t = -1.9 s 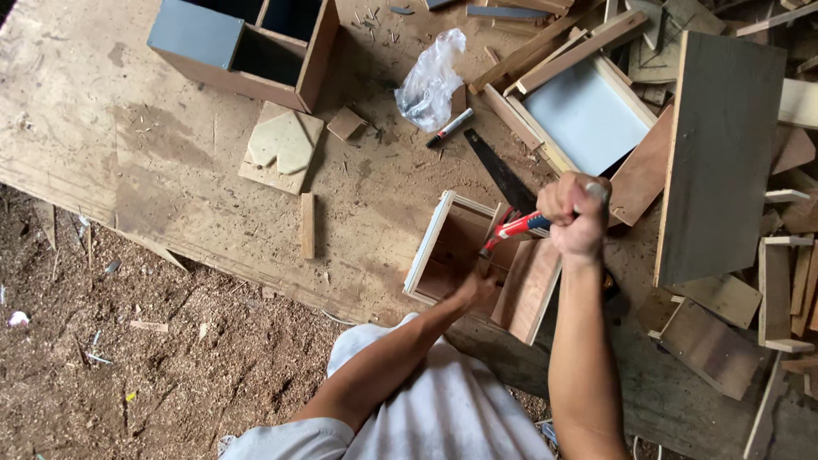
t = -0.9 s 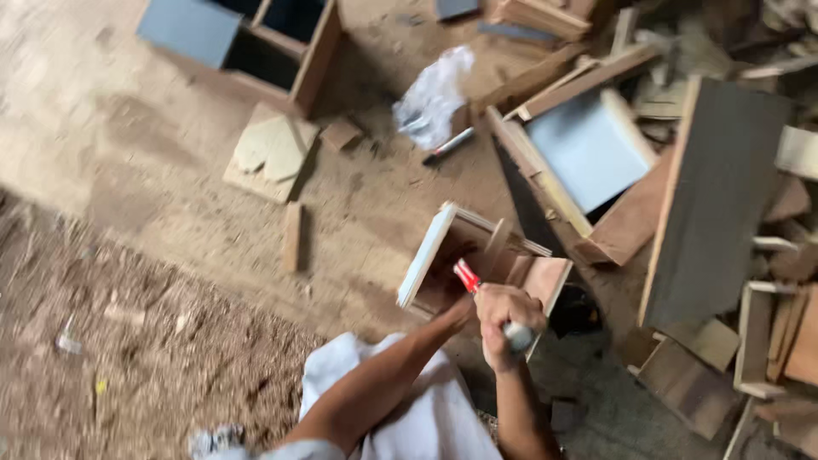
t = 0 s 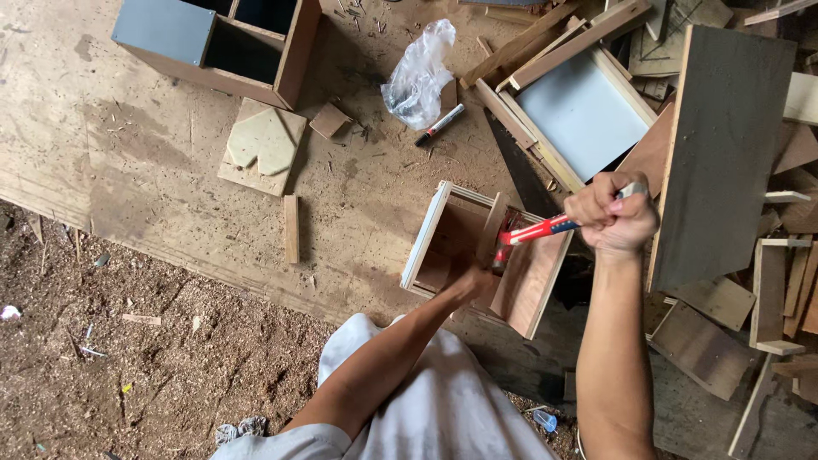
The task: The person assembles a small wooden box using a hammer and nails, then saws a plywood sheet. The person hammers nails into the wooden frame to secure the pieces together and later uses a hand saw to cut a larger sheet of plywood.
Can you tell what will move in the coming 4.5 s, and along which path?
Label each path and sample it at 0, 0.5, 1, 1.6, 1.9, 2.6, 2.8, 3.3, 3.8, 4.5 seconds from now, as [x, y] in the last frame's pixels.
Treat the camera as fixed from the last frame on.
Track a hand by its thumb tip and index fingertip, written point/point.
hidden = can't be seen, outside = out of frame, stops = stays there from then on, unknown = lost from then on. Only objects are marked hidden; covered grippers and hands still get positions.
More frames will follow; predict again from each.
red claw hammer: [543, 229] [546, 204] [489, 256] [568, 220] [578, 200] [553, 240] [542, 242] [577, 198] [583, 190] [543, 239]
small open wooden box frame: [483, 258] [485, 261] [485, 255] [474, 243] [453, 225] [460, 225] [458, 226] [457, 227] [470, 226] [467, 221]
left hand: [507, 288]/[497, 290] [493, 275]/[485, 279] [500, 281]/[498, 277] [477, 274]/[470, 263] [464, 238]/[448, 216] [472, 230]/[461, 217] [474, 228]/[457, 214] [470, 226]/[457, 217] [474, 242]/[470, 211] [469, 229]/[465, 214]
right hand: [614, 207]/[619, 214] [627, 154]/[632, 168] [524, 281]/[528, 277] [671, 205]/[676, 217] [677, 221]/[662, 225] [577, 280]/[585, 261] [552, 266]/[554, 256] [592, 233]/[594, 244] [575, 226]/[576, 232] [571, 255]/[599, 255]

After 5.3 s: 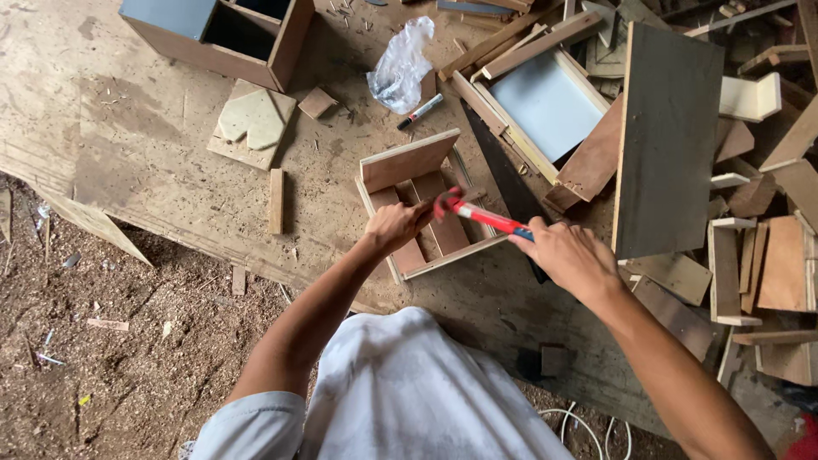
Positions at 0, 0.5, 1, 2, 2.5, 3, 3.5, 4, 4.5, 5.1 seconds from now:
red claw hammer: [496, 221] [513, 213] [485, 206] [503, 205] [503, 194] [486, 177] [488, 193] [483, 186] [488, 186] [507, 195]
small open wooden box frame: [431, 208] [431, 205] [411, 172] [405, 177] [406, 176] [408, 176] [406, 179] [406, 178] stops
left hand: [431, 215]/[431, 199] [432, 215]/[433, 202] [409, 187]/[415, 176] [406, 185]/[409, 185] [405, 189]/[404, 183] [389, 176]/[399, 168] [386, 179]/[396, 170] [386, 179]/[394, 175] stops
right hand: [518, 236]/[546, 235] [534, 236]/[559, 246] [480, 247]/[469, 250] [512, 223]/[527, 230] [514, 211]/[531, 216] [494, 183]/[522, 184] [494, 201]/[524, 195] [488, 197]/[517, 189] [496, 194]/[526, 186] [511, 206]/[532, 204]

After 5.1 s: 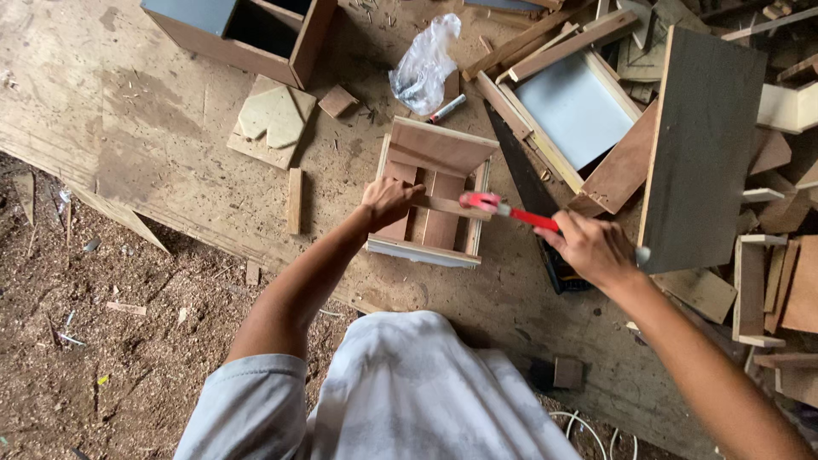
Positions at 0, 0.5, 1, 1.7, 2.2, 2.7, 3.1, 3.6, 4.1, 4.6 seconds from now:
red claw hammer: [537, 221] [517, 251] [511, 251] [507, 272] [521, 276] [549, 282] [507, 275] [500, 272] [489, 272] [481, 279]
small open wooden box frame: [432, 193] [424, 191] [431, 185] [442, 165] [441, 160] [434, 161] [431, 161] [428, 161] stops
left hand: [411, 193]/[417, 192] [425, 213]/[412, 193] [421, 169]/[421, 161] [442, 226]/[428, 208] [442, 220]/[430, 205] [435, 221]/[417, 206] [435, 219]/[416, 203] [434, 222]/[411, 209] stops
right hand: [541, 234]/[563, 230] [507, 267]/[512, 266] [491, 261]/[495, 264] [508, 273]/[498, 290] [525, 270]/[511, 288] [550, 274]/[532, 290] [510, 273]/[501, 289] [505, 271]/[496, 288] [491, 271]/[484, 290] [482, 274]/[475, 292]

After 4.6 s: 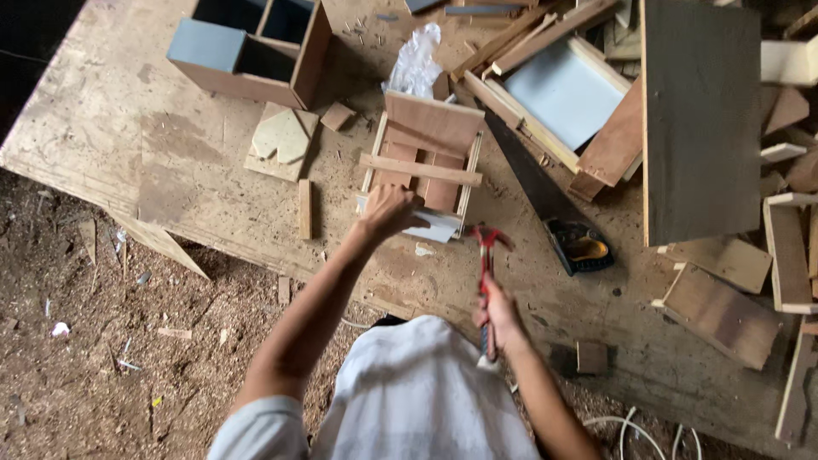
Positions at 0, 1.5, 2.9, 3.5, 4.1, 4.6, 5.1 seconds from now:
red claw hammer: [487, 279] [524, 243] [506, 252] [512, 223] [484, 223] [471, 233] [452, 231]
small open wooden box frame: [423, 169] [410, 180] [412, 172] [417, 173] [420, 178] [415, 184] [406, 175]
left hand: [433, 223]/[414, 214] [468, 228]/[434, 196] [462, 219]/[430, 185] [443, 220]/[438, 189] [439, 220]/[439, 192] [438, 243]/[431, 185] [420, 198]/[392, 183]
right hand: [487, 273]/[481, 292] [518, 258]/[521, 265] [506, 263]/[518, 273] [520, 232]/[534, 222] [492, 209]/[487, 202] [486, 224]/[493, 227] [459, 215]/[463, 215]

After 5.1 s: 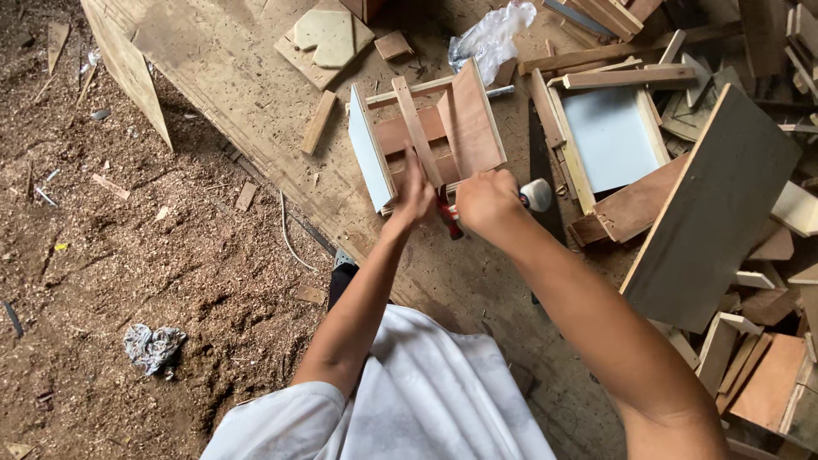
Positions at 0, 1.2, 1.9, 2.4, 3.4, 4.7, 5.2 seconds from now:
red claw hammer: [458, 211] [468, 210] [465, 196] [466, 169] [448, 192] [501, 227] [506, 252]
small open wooden box frame: [426, 137] [419, 138] [417, 138] [415, 141] [409, 138] [404, 133] [421, 119]
left hand: [430, 165]/[407, 138] [431, 136]/[426, 150] [431, 138]/[429, 151] [412, 126]/[421, 152] [400, 127]/[416, 157] [407, 142]/[386, 134] [455, 192]/[414, 146]
right hand: [472, 198]/[474, 200] [484, 214]/[487, 219] [493, 184]/[487, 169] [500, 97]/[509, 130] [450, 134]/[463, 147] [577, 241]/[567, 251] [520, 281]/[518, 270]

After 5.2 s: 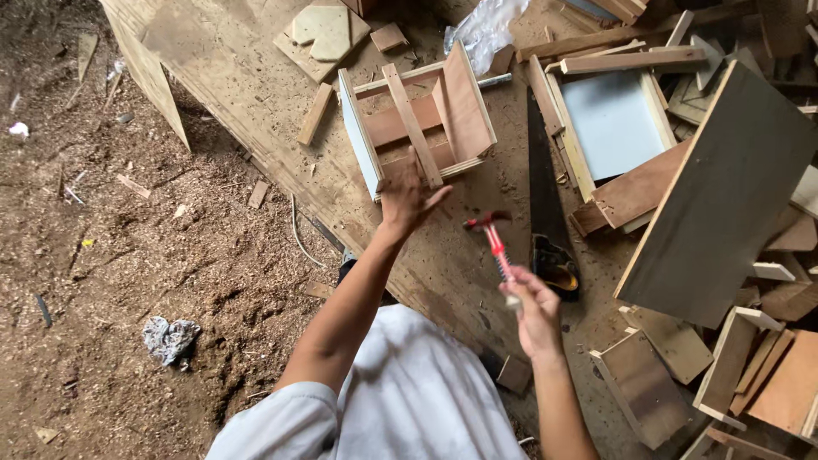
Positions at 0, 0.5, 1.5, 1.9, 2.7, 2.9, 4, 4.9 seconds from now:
red claw hammer: [500, 253] [488, 257] [499, 225] [500, 217] [501, 217] [507, 218] [500, 212] [505, 222]
small open wooden box frame: [415, 124] [424, 123] [434, 129] [435, 131] [438, 132] [442, 135] [444, 124] [447, 124]
left hand: [450, 195]/[409, 150] [449, 197]/[431, 151] [443, 194]/[434, 158] [446, 185]/[427, 157] [454, 200]/[425, 161] [451, 203]/[427, 162] [458, 192]/[441, 163] [459, 205]/[444, 174]
right hand: [514, 282]/[512, 272] [474, 269]/[479, 266] [501, 231]/[521, 217] [502, 229]/[525, 221] [503, 232]/[512, 232] [502, 232]/[509, 234] [492, 221]/[498, 223] [499, 233]/[503, 242]

